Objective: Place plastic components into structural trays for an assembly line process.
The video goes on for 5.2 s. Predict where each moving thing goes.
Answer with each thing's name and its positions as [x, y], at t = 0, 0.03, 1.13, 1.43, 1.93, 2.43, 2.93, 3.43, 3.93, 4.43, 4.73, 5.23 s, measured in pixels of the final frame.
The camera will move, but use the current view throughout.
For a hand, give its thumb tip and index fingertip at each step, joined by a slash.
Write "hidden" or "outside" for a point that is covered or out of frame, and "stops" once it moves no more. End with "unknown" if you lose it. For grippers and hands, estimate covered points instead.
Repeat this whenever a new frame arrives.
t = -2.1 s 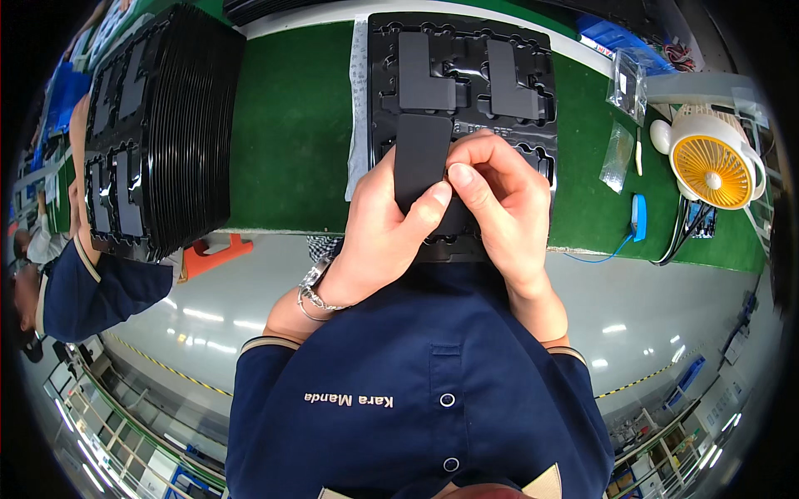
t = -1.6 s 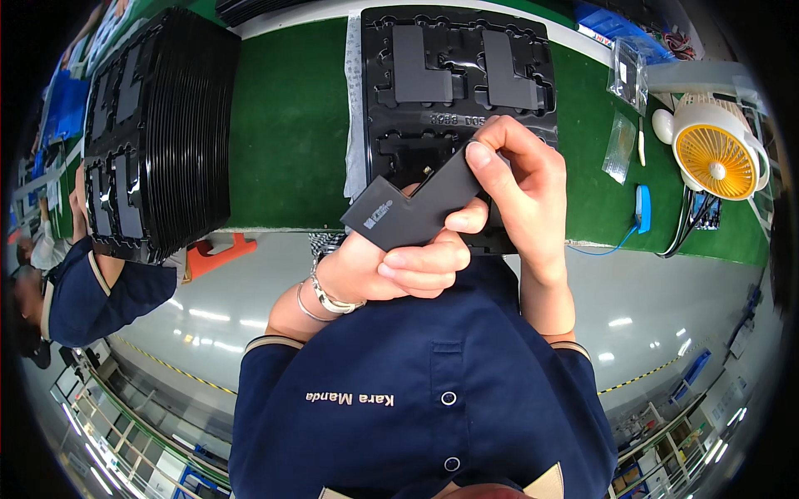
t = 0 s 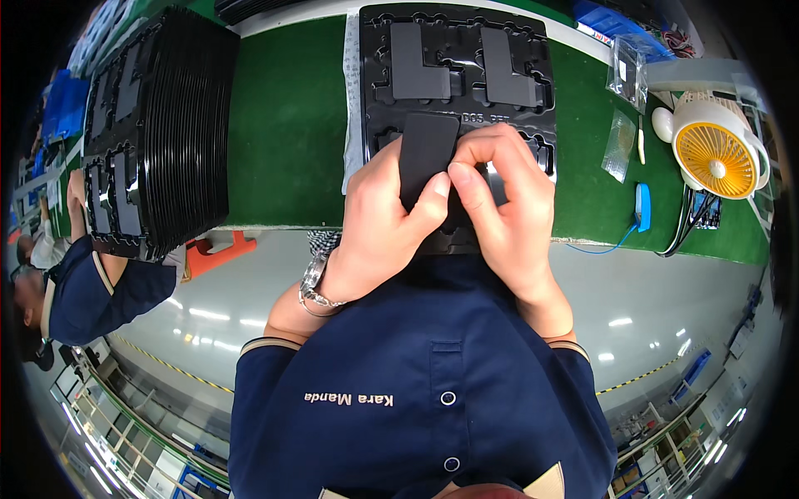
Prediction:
black plastic tray: [459, 119] [459, 119] [459, 119] [459, 119] [459, 119] [471, 119] [472, 114] [476, 120] outside outside outside outside
black L-shaped component: [390, 140] [390, 140] [390, 140] [390, 140] [390, 140] [412, 198] [413, 193] [428, 197] outside outside outside outside
black L-shaped component: [427, 160] [426, 160] [422, 201] [498, 179] [505, 189] [511, 193] [526, 187] [534, 197] outside outside outside outside
left hand: [443, 175]/[438, 158] [442, 175]/[437, 156] [441, 169]/[440, 224] [421, 194]/[431, 180] [403, 213]/[417, 163] [410, 227]/[416, 159] [402, 228]/[425, 162] [420, 237]/[409, 187] [363, 164]/[361, 135] [351, 181]/[354, 157] [256, 321]/[506, 343] unknown
right hand: [454, 163]/[463, 160] [453, 163]/[462, 159] [466, 150]/[467, 147] [534, 136]/[521, 113] [552, 152]/[561, 131] [554, 166]/[564, 132] [570, 155]/[567, 123] [578, 162]/[574, 128] outside outside outside [429, 34]/[433, 27]

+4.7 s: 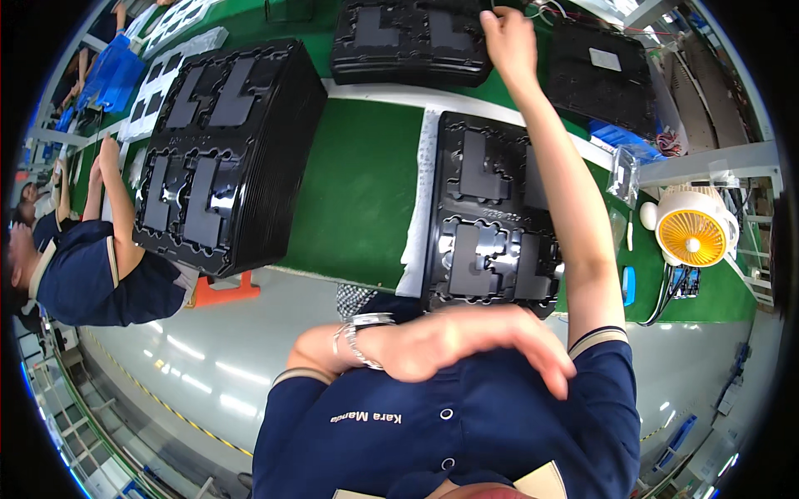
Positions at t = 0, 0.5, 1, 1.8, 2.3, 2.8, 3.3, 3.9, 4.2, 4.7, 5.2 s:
black plastic tray: [412, 20] [418, 62] stops
black L-shaped component: [477, 168] [474, 170] [495, 173] [494, 228] [494, 235] [497, 240] [496, 242] [501, 251] [485, 248] [487, 172] [495, 161]
black L-shaped component: [534, 185] [534, 185] [534, 185] [534, 185] [534, 185] [534, 185] [534, 185] [534, 185] [534, 185] [530, 179] [509, 208]
left hand: [449, 324]/[558, 350] [591, 322]/[673, 461] [502, 230]/[496, 182] [499, 249]/[500, 234] [504, 259]/[498, 244] [505, 264]/[500, 240] [497, 260]/[494, 234] [495, 249]/[501, 246] [484, 225]/[488, 262] [474, 177]/[471, 159] [518, 230]/[511, 215]
right hand: [484, 13]/[496, 12] [487, 143]/[490, 137] [497, 151]/[512, 142] [507, 242]/[511, 238] [509, 246]/[507, 245] [508, 251]/[509, 246] [508, 242]/[500, 237] [525, 227]/[511, 212] [528, 212]/[522, 205] [538, 155]/[547, 148] [540, 197]/[547, 181]

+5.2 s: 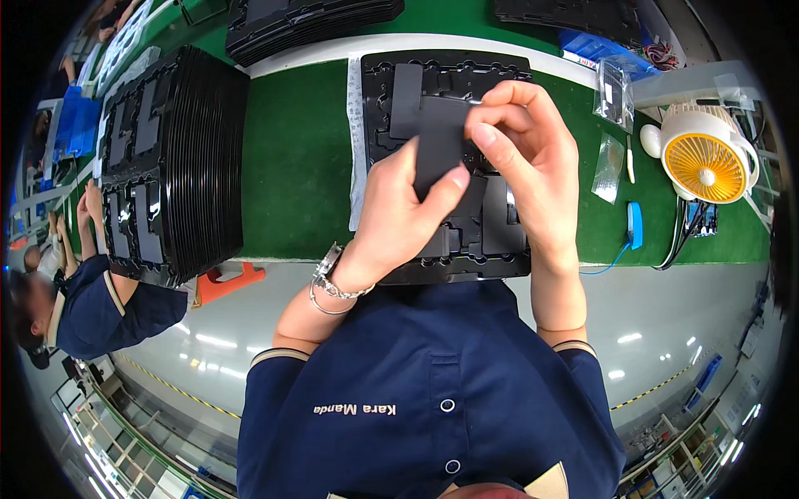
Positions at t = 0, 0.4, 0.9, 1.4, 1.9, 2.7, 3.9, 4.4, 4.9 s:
black L-shaped component: [441, 150] [429, 164] [420, 165] [429, 172] [449, 191] [491, 112] stops
black L-shaped component: [434, 243] [434, 243] [434, 243] [434, 243] [434, 243] [434, 243] [399, 204] [398, 197] [406, 202]
left hand: [462, 175]/[453, 156] [451, 174]/[450, 157] [441, 178]/[434, 150] [445, 178]/[446, 165] [437, 159]/[450, 194] [386, 141]/[381, 111] [413, 211]/[420, 207] [419, 212]/[418, 190] [426, 220]/[424, 200]
right hand: [476, 128]/[486, 105] [460, 158]/[459, 163] [452, 166]/[454, 165] [460, 156]/[454, 157] [466, 126]/[457, 130] [442, 187]/[442, 171] [427, 202]/[428, 204] [431, 197]/[427, 195] [432, 203]/[434, 206]

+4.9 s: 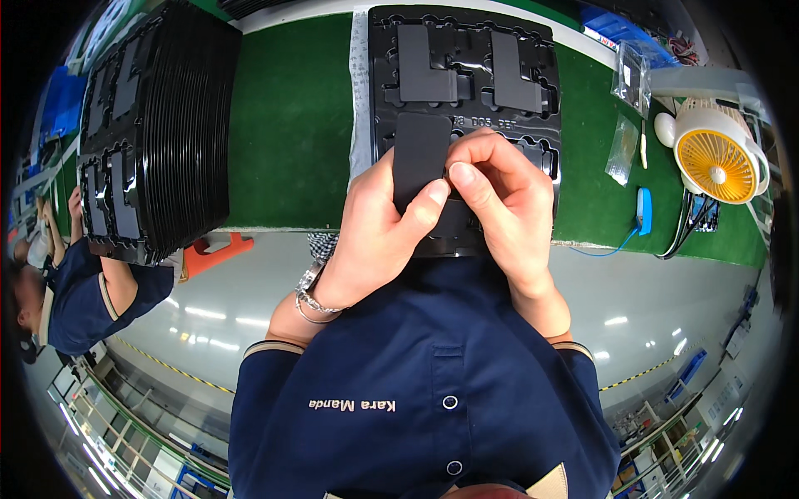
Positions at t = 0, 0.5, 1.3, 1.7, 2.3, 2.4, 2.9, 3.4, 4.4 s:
black L-shaped component: [419, 165] [431, 205] [416, 182] [403, 137] [403, 137] [403, 137] [403, 137] [403, 137] [423, 193]
black L-shaped component: hidden hidden [513, 195] [446, 173] [435, 167] [431, 164] [434, 164] [427, 202] [515, 194]
left hand: [440, 186]/[437, 164] [432, 171]/[451, 224] [399, 194]/[383, 139] [462, 198]/[456, 164] [448, 183]/[439, 157] [448, 185]/[439, 155] [452, 192]/[445, 165] [446, 171]/[453, 220] [387, 181]/[364, 137]
right hand: [449, 168]/[450, 171] [466, 150]/[469, 151] [519, 161]/[537, 157] [478, 154]/[491, 140] [458, 172]/[468, 162] [457, 173]/[461, 166] [459, 174]/[462, 172] [475, 151]/[476, 142] [552, 167]/[564, 143]

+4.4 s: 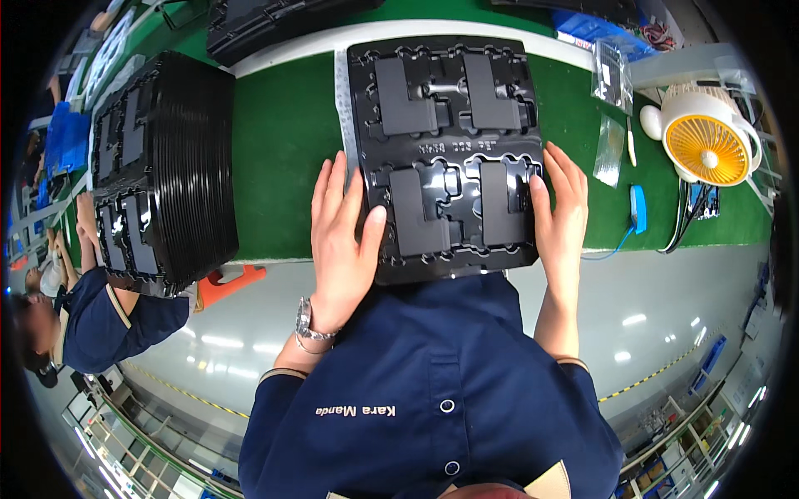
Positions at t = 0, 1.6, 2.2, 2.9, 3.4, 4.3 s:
black plastic tray: [447, 150] outside [277, 26] stops
black L-shaped component: [415, 218] outside hidden hidden hidden hidden
black L-shaped component: [501, 211] outside hidden hidden hidden hidden
black L-shaped component: hidden [398, 97] [405, 170] [408, 169] [428, 195] [402, 101]
black L-shaped component: hidden hidden [472, 90] [472, 90] [472, 90] [489, 95]
left hand: [380, 210]/[355, 171] outside [428, 173]/[435, 168] [438, 187]/[434, 168] [433, 177]/[449, 191] [387, 99]/[368, 72]
right hand: [538, 179]/[548, 153] [400, 63]/[412, 55] [453, 157]/[453, 153] [446, 170]/[444, 170] [456, 156]/[455, 158] [488, 63]/[497, 56]

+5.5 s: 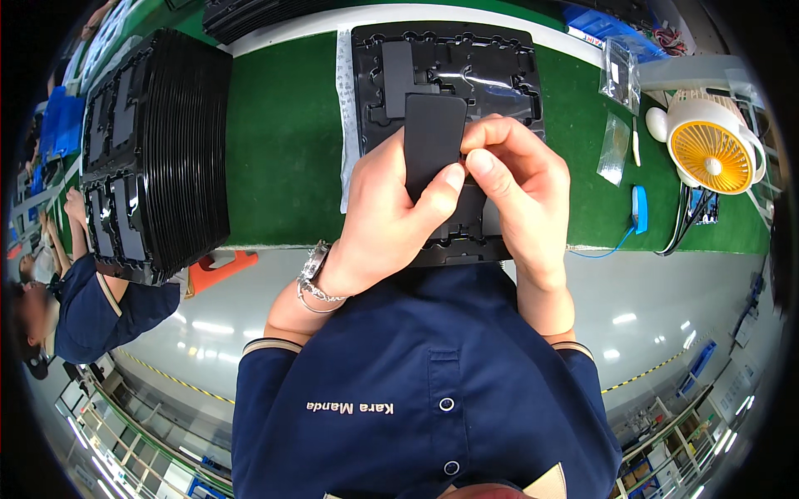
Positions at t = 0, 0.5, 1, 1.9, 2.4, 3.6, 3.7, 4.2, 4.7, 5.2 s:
black L-shaped component: [433, 147] [436, 150] [424, 178] [495, 88] stops
black L-shaped component: hidden hidden hidden [420, 213] [409, 210] [406, 184] [406, 184] [396, 221] [405, 196] [407, 168]
black L-shaped component: [492, 222] [492, 222] [492, 222] [492, 222] hidden hidden hidden hidden [499, 198] [445, 198]
left hand: [456, 172]/[449, 143] [459, 171]/[447, 147] [459, 147]/[445, 208] [407, 181]/[417, 155] [421, 217]/[413, 167] [430, 203]/[408, 132] [430, 201]/[408, 131] [415, 178]/[447, 218] [400, 179]/[395, 145] [465, 217]/[462, 190]
right hand: [466, 155]/[463, 152] [463, 156]/[462, 154] [481, 123]/[477, 127] [519, 76]/[512, 68] [458, 195]/[456, 192] [438, 181]/[439, 184] [436, 183]/[440, 181] [440, 167]/[447, 165] [515, 159]/[520, 153] [460, 178]/[471, 162]

